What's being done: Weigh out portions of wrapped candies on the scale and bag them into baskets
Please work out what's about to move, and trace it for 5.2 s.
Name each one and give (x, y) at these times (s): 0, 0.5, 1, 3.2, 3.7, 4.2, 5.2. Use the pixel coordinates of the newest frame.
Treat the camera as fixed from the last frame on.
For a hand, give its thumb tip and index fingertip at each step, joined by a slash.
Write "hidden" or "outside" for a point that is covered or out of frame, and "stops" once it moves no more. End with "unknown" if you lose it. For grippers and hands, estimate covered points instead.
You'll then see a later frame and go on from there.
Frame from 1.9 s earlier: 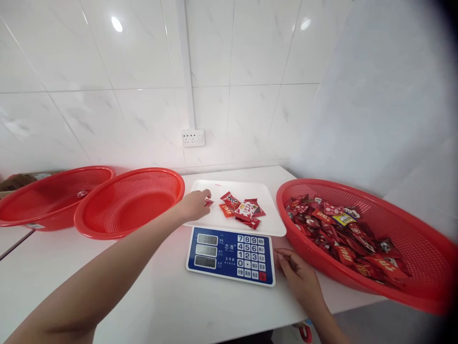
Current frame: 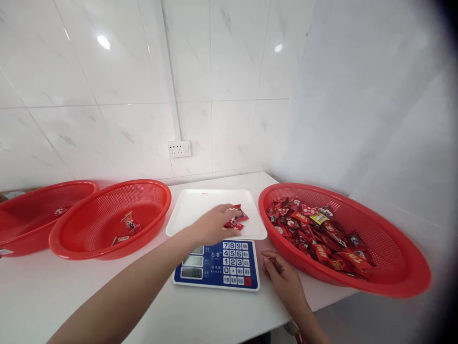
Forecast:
white and pink patterned candy: (233, 219) (237, 217) hidden (123, 232) stops
dark red candy with picture: (241, 214) (239, 215) (237, 215) (144, 218) stops
red candy with oval logo: hidden hidden hidden (268, 193) (192, 206) stops
dark red candy with white emblem: hidden hidden hidden hidden (219, 204) (219, 216) (219, 216)
red candy with pink spots: hidden hidden hidden hidden hidden (224, 196) (208, 205)
left hand: (236, 229)/(236, 211) (241, 218)/(238, 214) (240, 227)/(238, 218) unknown
right hand: (263, 257)/(260, 255) (264, 257)/(261, 257) (263, 260)/(262, 257) (273, 195)/(273, 192) (217, 200)/(213, 191) (219, 197)/(216, 189) (249, 194)/(248, 189)

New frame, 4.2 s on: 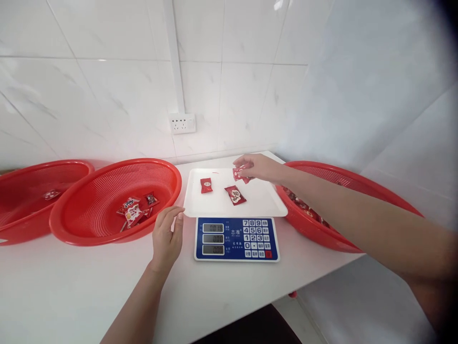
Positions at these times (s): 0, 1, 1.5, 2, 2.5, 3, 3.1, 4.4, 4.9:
red candy with pink spots: (241, 174) (220, 184) stops
orange candy with yellow lettering: hidden hidden hidden hidden hidden (247, 187) (218, 208) stops
dark red candy with white emblem: hidden hidden hidden hidden hidden (241, 167) (228, 167) (222, 195) (222, 195)
right hand: (238, 175)/(233, 167) (266, 172)/(263, 167) unknown

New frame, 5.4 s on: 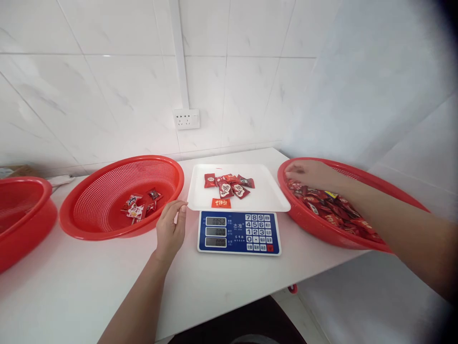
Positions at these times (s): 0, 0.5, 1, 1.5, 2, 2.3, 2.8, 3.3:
red candy with rectangular white label: hidden hidden (315, 180) (250, 197) stops
left hand: (183, 208)/(188, 204) (184, 208)/(187, 204) (186, 207)/(188, 204) (185, 208)/(189, 204) (185, 208)/(189, 205) (185, 208)/(189, 205) (184, 208)/(188, 205) (176, 205)/(173, 195)

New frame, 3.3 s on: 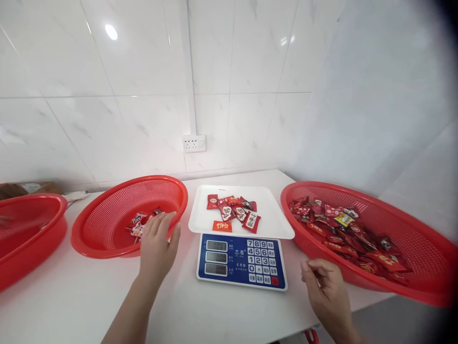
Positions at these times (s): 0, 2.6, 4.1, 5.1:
red plastic basket: (129, 216) (26, 235) (35, 241) (35, 241)
red candy with pink spots: (225, 201) (225, 201) (234, 199) (189, 208)
left hand: (178, 226)/(176, 216) (93, 211)/(85, 208) (227, 196)/(229, 194) (189, 181)/(193, 178)
right hand: (301, 262)/(305, 262) (288, 257)/(287, 248) stops

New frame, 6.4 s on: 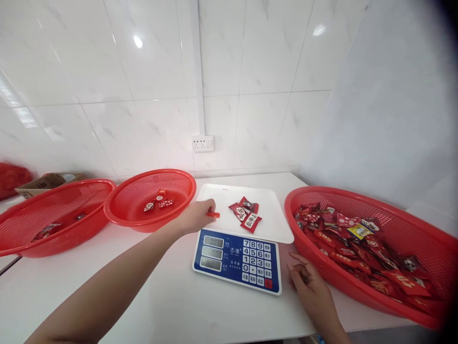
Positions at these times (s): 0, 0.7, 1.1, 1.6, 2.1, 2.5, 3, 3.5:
dark red candy with white emblem: (240, 212) (240, 212) (189, 181) (162, 196) stops
orange candy with yellow lettering: (213, 214) (163, 192) (163, 192) (163, 192) (163, 192) hidden hidden hidden
red candy with rectangular white label: (251, 221) (251, 221) (251, 221) (258, 220) (238, 213) (209, 203) (176, 192) (176, 192)
left hand: (211, 215)/(211, 212) (232, 215)/(242, 214) (185, 186)/(192, 182) (259, 227)/(261, 215) (237, 221)/(241, 210) (197, 188)/(197, 183) (247, 202)/(248, 200) (180, 211)/(177, 205)

